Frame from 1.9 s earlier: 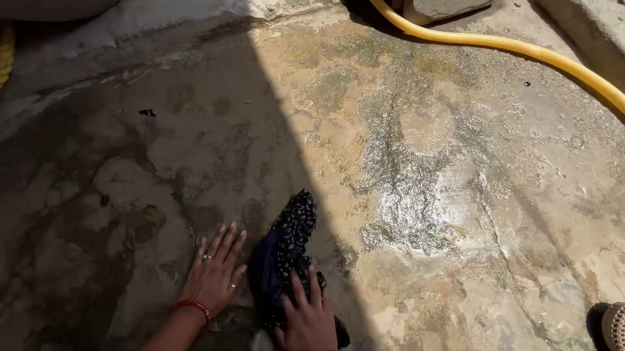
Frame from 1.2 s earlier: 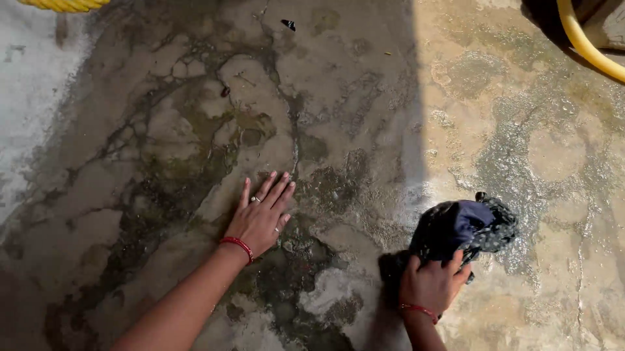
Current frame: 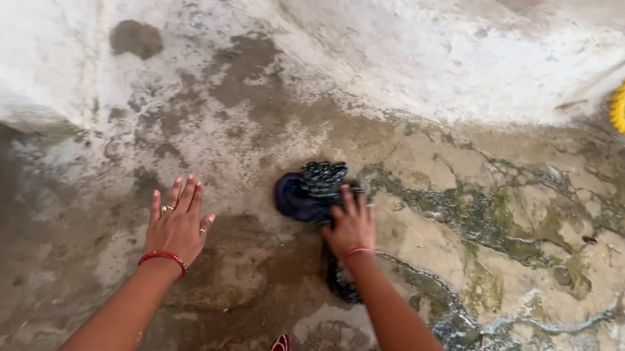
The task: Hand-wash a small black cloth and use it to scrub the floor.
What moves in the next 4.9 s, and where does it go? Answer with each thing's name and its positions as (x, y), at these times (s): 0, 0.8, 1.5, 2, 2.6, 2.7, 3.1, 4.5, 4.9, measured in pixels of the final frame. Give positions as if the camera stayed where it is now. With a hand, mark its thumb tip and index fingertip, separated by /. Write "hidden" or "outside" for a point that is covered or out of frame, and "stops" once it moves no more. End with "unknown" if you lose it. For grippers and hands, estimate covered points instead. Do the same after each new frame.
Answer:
black patterned cloth with navy patch: (317, 200) (266, 166) (287, 137) (297, 114) (185, 86) (186, 83) (316, 57) (300, 63) (195, 23)
left hand: (213, 213)/(200, 181) (193, 168)/(178, 146) (197, 151)/(180, 121) (185, 122)/(168, 96) (172, 115)/(157, 94) (171, 114)/(158, 94) (171, 111)/(159, 87) (162, 101)/(143, 84) (162, 103)/(144, 85)
right hand: (323, 229)/(333, 209) (292, 177)/(294, 172) (264, 172)/(284, 156) (271, 134)/(301, 124) (177, 116)/(186, 110) (187, 112)/(196, 104) (309, 74)/(331, 72) (293, 83)/(313, 84) (195, 45)/(214, 43)

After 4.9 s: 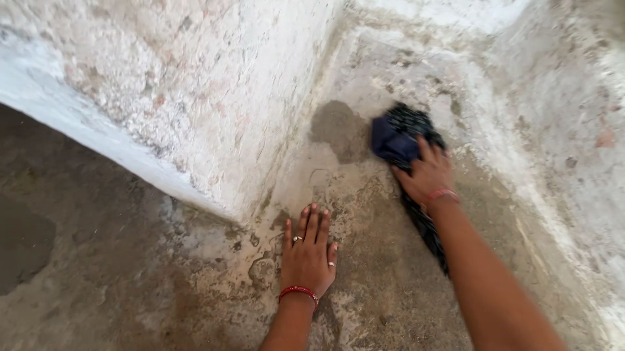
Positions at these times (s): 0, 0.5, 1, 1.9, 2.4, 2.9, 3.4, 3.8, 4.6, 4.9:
black patterned cloth with navy patch: (407, 144) (330, 236) (449, 124) (363, 66) (366, 56) (348, 88) (392, 78) (395, 107) (419, 92) (363, 107)
left hand: (333, 243)/(323, 209) (320, 234)/(310, 199) (335, 215)/(329, 175) (329, 223)/(321, 185) (325, 222)/(318, 183) (330, 213)/(323, 175) (321, 199)/(308, 166) (325, 200)/(314, 164) (330, 205)/(318, 169) (327, 207)/(315, 172)
right hand: (395, 170)/(413, 172) (353, 276)/(355, 264) (444, 141)/(459, 138) (367, 81)/(377, 81) (364, 74)/(373, 73) (348, 124)/(357, 119) (395, 95)/(407, 93) (396, 149)/(407, 147) (411, 92)/(426, 77) (363, 124)/(356, 111)

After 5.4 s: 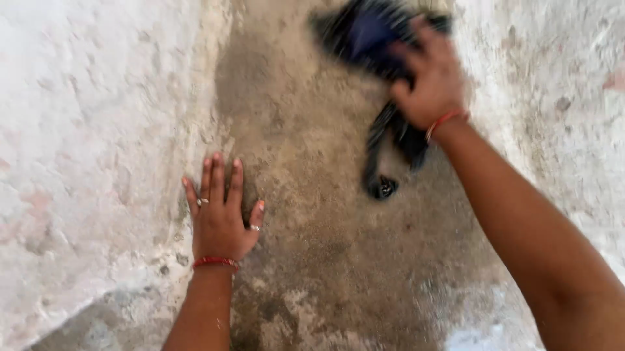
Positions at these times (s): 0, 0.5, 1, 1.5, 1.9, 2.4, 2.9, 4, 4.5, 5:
black patterned cloth with navy patch: (381, 47) (322, 38) (260, 29) outside outside (412, 113) (295, 152) (252, 268) outside (341, 305)
left hand: (260, 202)/(235, 162) (263, 200)/(239, 159) (259, 205)/(234, 164) (261, 205)/(234, 165) (260, 202)/(233, 162) (261, 202)/(234, 163) (231, 224)/(203, 192) outside outside outside

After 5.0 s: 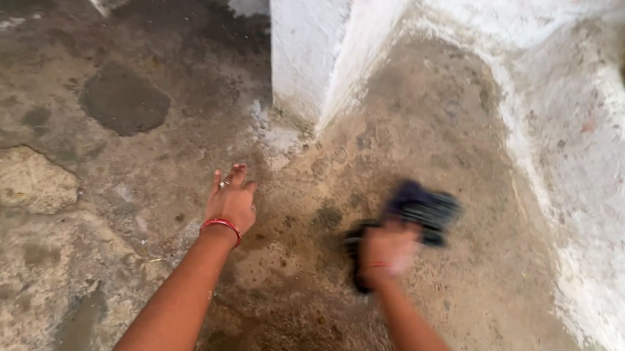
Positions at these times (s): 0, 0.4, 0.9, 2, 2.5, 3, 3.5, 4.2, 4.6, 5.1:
black patterned cloth with navy patch: (410, 216) (309, 208) (437, 202) outside hidden hidden hidden hidden hidden outside
left hand: (251, 205)/(254, 186) (282, 200)/(287, 172) (259, 210)/(266, 192) outside unknown
right hand: (375, 233)/(388, 228) (318, 243)/(314, 219) (410, 217)/(420, 209) unknown

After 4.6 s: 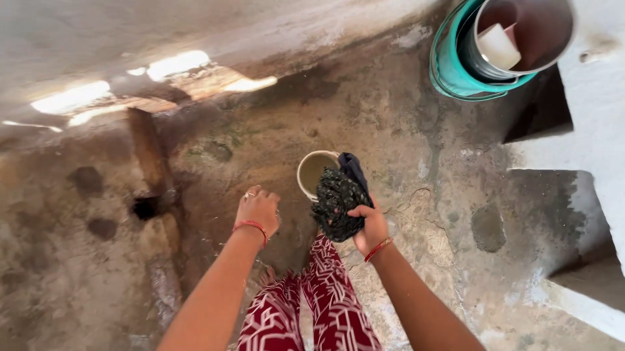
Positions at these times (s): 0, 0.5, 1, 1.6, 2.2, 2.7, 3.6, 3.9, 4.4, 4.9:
black patterned cloth with navy patch: (341, 198) (324, 165) (324, 173) (325, 172) (321, 181) (324, 180) (330, 194) (328, 191) stops
left hand: (273, 210)/(275, 199) (304, 183)/(307, 174) (320, 175)/(315, 172) (316, 164)/(314, 165) (316, 172)/(317, 175) (311, 180)/(310, 182) (320, 186)/(319, 193) (318, 180)/(324, 189) (318, 180)/(322, 182) (318, 180)/(325, 177)
right hand: (353, 214)/(353, 185) (329, 174)/(331, 161) (318, 189)/(320, 181) (321, 174)/(322, 169) (323, 176)/(322, 171) (326, 189)/(325, 184) (345, 169)/(340, 170) (341, 172)/(335, 177) (333, 183)/(333, 193) (341, 179)/(342, 177)

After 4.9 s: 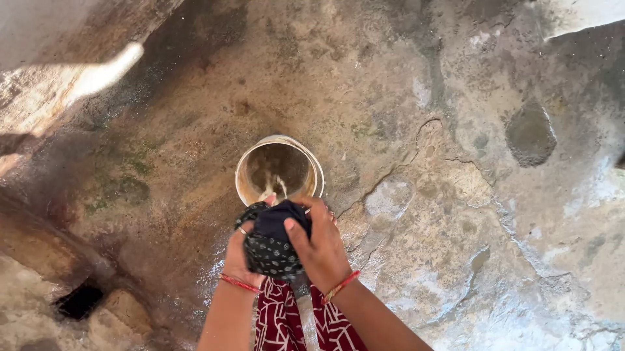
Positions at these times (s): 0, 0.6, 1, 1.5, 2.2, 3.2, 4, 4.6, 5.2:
black patterned cloth with navy patch: (274, 240) (268, 216) (271, 211) (262, 216) (353, 271) outside outside outside (555, 309)
left hand: (258, 218)/(271, 200) (255, 189)/(235, 196) (261, 181)/(259, 187) (246, 186)/(242, 181) (340, 254)/(333, 237) outside outside outside (549, 300)/(558, 287)
right hand: (289, 221)/(291, 208) (277, 245)/(289, 211) (269, 253)/(283, 220) (267, 258)/(271, 250) (381, 265)/(382, 249) outside outside outside (559, 327)/(568, 344)

